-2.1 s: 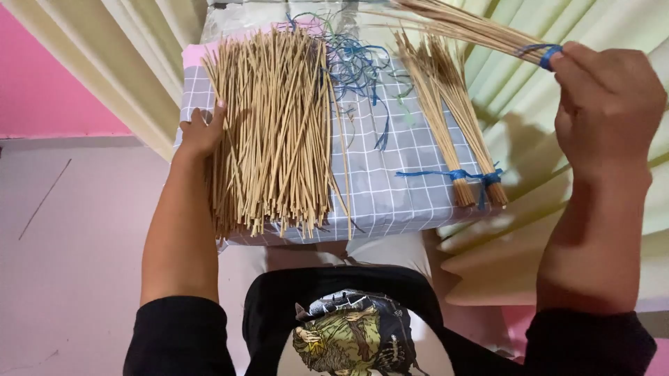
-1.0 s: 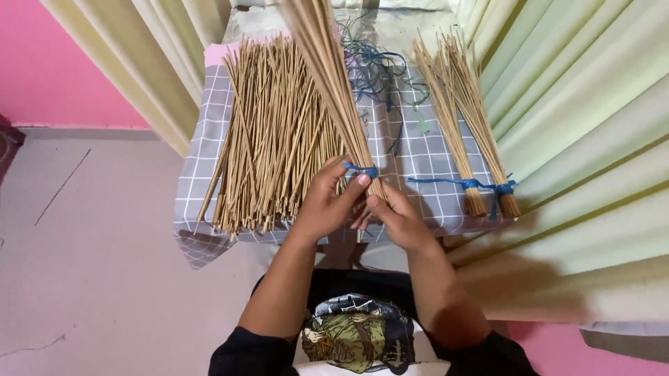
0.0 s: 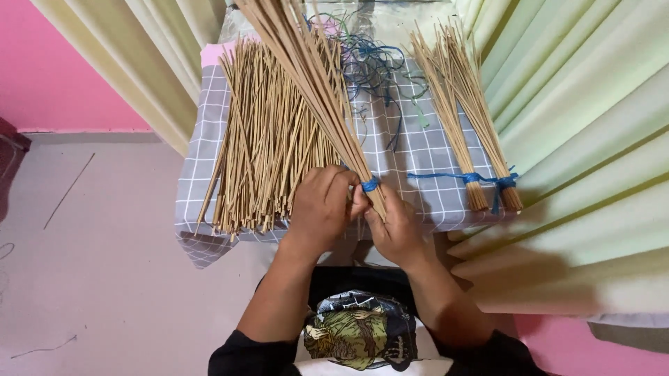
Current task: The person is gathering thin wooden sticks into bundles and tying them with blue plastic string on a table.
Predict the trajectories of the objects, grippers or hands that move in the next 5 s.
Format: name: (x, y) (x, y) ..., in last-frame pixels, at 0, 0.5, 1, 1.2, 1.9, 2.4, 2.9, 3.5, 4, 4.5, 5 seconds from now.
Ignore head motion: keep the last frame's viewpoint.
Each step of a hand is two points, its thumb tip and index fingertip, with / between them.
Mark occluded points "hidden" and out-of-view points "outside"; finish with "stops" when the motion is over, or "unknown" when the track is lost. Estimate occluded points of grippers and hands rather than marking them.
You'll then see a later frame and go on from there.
bundle of thin wooden sticks: (316, 94) (316, 96) (372, 94) (354, 93) (170, 206) (149, 208) (197, 183) (162, 198) (150, 188) (200, 134) (372, 93)
blue plastic string: (369, 185) (364, 185) (397, 187) (396, 189) (322, 194) (290, 190) (348, 225) (397, 223) hidden hidden hidden
left hand: (357, 184)/(356, 183) (341, 176)/(343, 177) (299, 160)/(304, 149) (301, 162)/(303, 142) (229, 176)/(243, 201) (197, 176)/(217, 199) (270, 178)/(277, 210) (224, 183)/(233, 213) (256, 186)/(260, 215) (314, 193)/(315, 206) (367, 189)/(368, 177)
right hand: (368, 208)/(367, 194) (372, 210)/(388, 174) (398, 207)/(406, 169) (394, 211)/(386, 194) (412, 196)/(408, 192) (597, 198)/(594, 180) (398, 222)/(361, 190) (404, 222)/(392, 220) (378, 64)/(393, 24) (323, 262)/(328, 256) (367, 184)/(363, 194)

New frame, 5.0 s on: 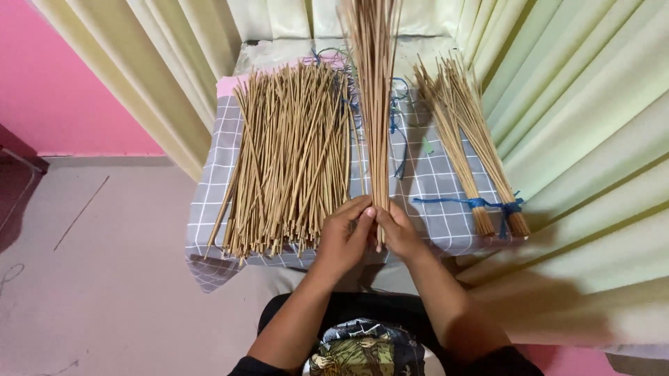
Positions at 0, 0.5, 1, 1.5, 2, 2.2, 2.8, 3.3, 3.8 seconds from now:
bundle of thin wooden sticks: (376, 120) (390, 108) (399, 111) (404, 108) (395, 108) (394, 109) (401, 111) (403, 116) (390, 118)
left hand: (373, 211)/(374, 200) (380, 213)/(371, 194) (376, 213)/(375, 208) (315, 203)/(311, 213) (369, 218)/(365, 210) (371, 216)/(366, 210) (366, 221)/(366, 219) (284, 208)/(284, 214) (370, 220)/(366, 210)
right hand: (373, 207)/(369, 216) (371, 193)/(373, 200) (374, 198)/(375, 201) (375, 195)/(375, 197) (369, 199)/(372, 206) (366, 200)/(368, 202) (366, 200)/(369, 197) (372, 198)/(372, 194) (366, 208)/(370, 209)

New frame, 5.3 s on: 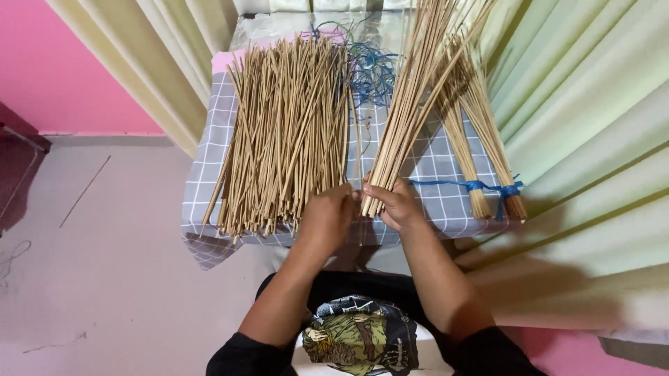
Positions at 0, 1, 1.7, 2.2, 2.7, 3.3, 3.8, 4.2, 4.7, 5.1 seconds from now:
left hand: (356, 203)/(354, 205) (364, 207)/(361, 193) (278, 174)/(277, 171) (247, 177)/(244, 172) (360, 207)/(362, 193) (245, 167)/(246, 164) (237, 179)/(239, 175) (364, 211)/(361, 195) (239, 164)/(239, 157) (236, 158)/(231, 157)

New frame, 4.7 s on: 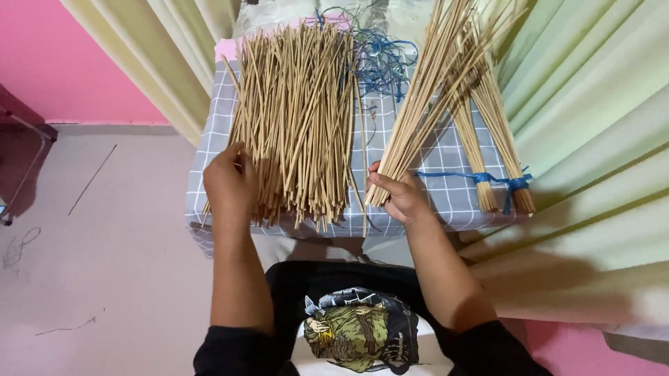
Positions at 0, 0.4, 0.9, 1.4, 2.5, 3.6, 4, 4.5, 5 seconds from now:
left hand: (242, 152)/(243, 146) (240, 147)/(234, 146) (269, 101)/(246, 111) (275, 94)/(242, 102) (292, 174)/(293, 167) (302, 176)/(301, 175) (281, 167)/(276, 162) (361, 206)/(357, 198) (339, 194)/(341, 192)

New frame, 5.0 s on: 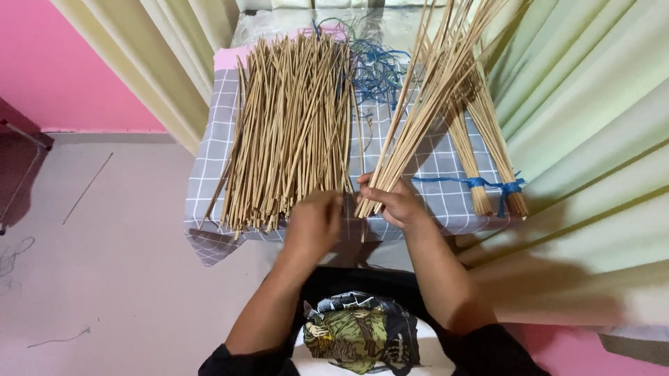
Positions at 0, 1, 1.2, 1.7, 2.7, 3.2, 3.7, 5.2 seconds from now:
bundle of thin wooden sticks: (426, 107) (420, 104) (425, 108) (393, 115) (419, 105) (417, 108) (415, 106) (425, 107)
left hand: (340, 203)/(342, 201) (353, 208)/(351, 211) (352, 208)/(351, 208) (344, 216)/(348, 217) (318, 192)/(314, 193) (362, 210)/(359, 203) (262, 183)/(263, 175) (242, 179)/(241, 177)

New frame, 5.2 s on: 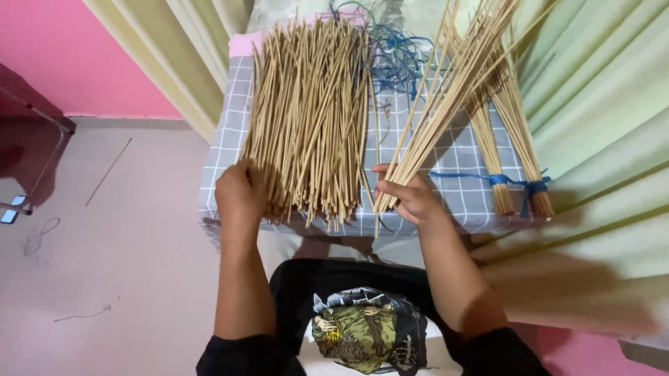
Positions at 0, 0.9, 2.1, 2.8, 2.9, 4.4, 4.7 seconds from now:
bundle of thin wooden sticks: (447, 99) (437, 100) (437, 94) (449, 105) (455, 104) (430, 102) (431, 101)
left hand: (253, 170)/(253, 168) (382, 212)/(381, 205) (255, 172)/(252, 167) (269, 164)/(272, 167) (243, 162)/(244, 165) (379, 216)/(377, 208) (352, 223)/(358, 217)
right hand: (379, 186)/(376, 169) (378, 188)/(375, 175) (380, 187)/(375, 172) (384, 184)/(379, 178) (383, 182)/(380, 177) (373, 191)/(370, 183) (377, 193)/(373, 185)

